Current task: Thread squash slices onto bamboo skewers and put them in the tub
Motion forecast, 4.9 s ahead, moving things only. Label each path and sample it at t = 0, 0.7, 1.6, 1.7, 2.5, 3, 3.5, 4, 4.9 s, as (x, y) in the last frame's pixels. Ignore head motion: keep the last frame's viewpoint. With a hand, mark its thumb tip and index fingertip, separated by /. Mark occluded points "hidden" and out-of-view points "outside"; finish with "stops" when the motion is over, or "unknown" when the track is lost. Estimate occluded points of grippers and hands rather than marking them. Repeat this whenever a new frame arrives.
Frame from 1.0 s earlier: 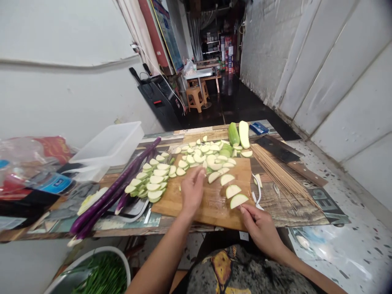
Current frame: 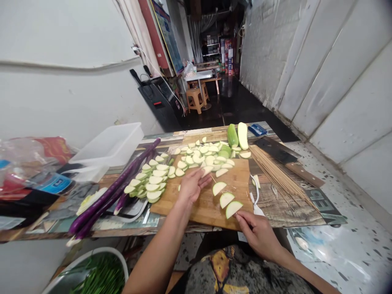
pale half-moon squash slice: (208, 170) (209, 173) (209, 173) (209, 173) (207, 171) (208, 171) (209, 173) (211, 175) (213, 178)
left hand: (205, 171)/(205, 168) (208, 172)/(207, 172) (207, 172)/(208, 171) (208, 172)/(208, 171) (203, 170)/(204, 169) (205, 171)/(206, 170) (208, 172)/(208, 171) (209, 172)/(210, 170) (211, 174)/(213, 173)

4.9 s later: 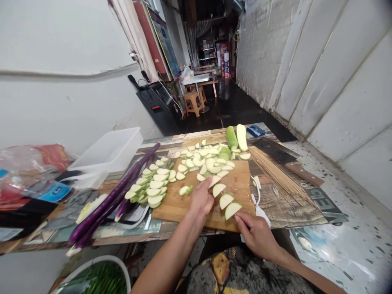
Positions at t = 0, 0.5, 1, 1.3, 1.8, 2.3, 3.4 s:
bamboo skewer loaded with squash slices: (225, 201) (225, 199) (226, 196) stops
left hand: (212, 177)/(214, 175) (213, 177)/(216, 175) (218, 180)/(219, 178) (220, 180)/(221, 179) (222, 180)/(221, 179) (234, 197)/(234, 195) (233, 194)/(233, 196)
right hand: (238, 218)/(234, 227) (237, 216)/(234, 224) (237, 215)/(231, 220) (237, 215)/(232, 220) (237, 214)/(232, 218) (239, 213)/(232, 213) (236, 215)/(230, 216)

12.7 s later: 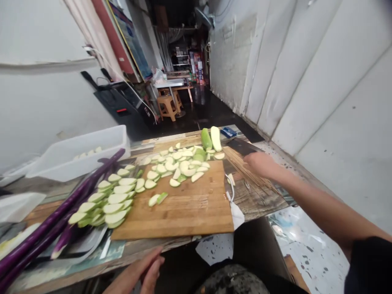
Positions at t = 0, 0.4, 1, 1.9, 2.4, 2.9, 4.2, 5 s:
thin bamboo skewer: hidden hidden hidden (226, 199) (232, 201) (222, 205) (216, 212) (216, 211)
green-edged squash slice: hidden hidden hidden hidden (194, 183) (193, 182) (183, 176) (184, 176)
right hand: (244, 163)/(248, 166) (254, 168)/(253, 169) (250, 164)/(253, 169) (230, 204)/(222, 196) (234, 201)/(227, 191) (221, 206)/(215, 201) (203, 200)/(198, 195) (204, 199)/(198, 195)

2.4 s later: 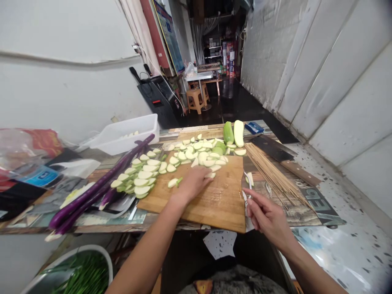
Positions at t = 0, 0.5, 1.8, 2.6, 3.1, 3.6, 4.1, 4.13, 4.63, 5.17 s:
thin bamboo skewer: (248, 201) (236, 202) (229, 208) (229, 207) (230, 209) (229, 213) stops
green-edged squash slice: (210, 175) (209, 173) (200, 165) (201, 166) (203, 167) (205, 167) (208, 169) (208, 169) (212, 171) (206, 174)
left hand: (213, 178)/(215, 172) (208, 175)/(209, 173) (197, 165)/(198, 164) (199, 165)/(200, 165) (201, 167)/(202, 166) (203, 163)/(205, 164) (206, 165)/(207, 165) (206, 165)/(207, 166) (209, 167)/(212, 169) (203, 170)/(204, 170)
right hand: (250, 201)/(243, 189) (234, 203)/(229, 196) (217, 193)/(212, 187) (218, 192)/(212, 187) (218, 192)/(213, 188) (216, 193)/(210, 193) (217, 192)/(210, 191) (217, 192)/(210, 191) (218, 190)/(211, 192) (222, 205)/(215, 203)

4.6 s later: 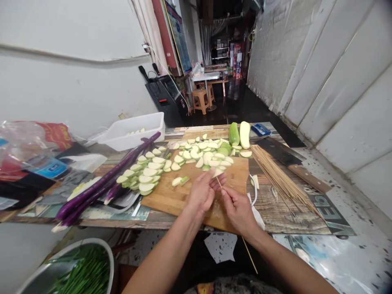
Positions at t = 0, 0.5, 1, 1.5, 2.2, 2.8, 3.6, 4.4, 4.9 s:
thin bamboo skewer: (235, 218) (235, 219) (243, 211) (253, 207) (240, 219) (239, 216) (240, 218) stops
green-edged squash slice: (217, 172) (211, 175) (232, 186) (244, 185) (229, 199) stops
left hand: (215, 168)/(218, 170) (209, 171)/(210, 171) (229, 179)/(233, 179) (216, 165)/(224, 163) (208, 162)/(209, 162) (207, 162)/(209, 161) (211, 162)/(211, 162) (210, 164)/(210, 162) (213, 164)/(214, 162)
right hand: (223, 192)/(216, 193) (227, 208)/(220, 205) (235, 196)/(229, 196) (246, 195)/(240, 195) (232, 209)/(226, 211) (233, 207)/(226, 207) stops

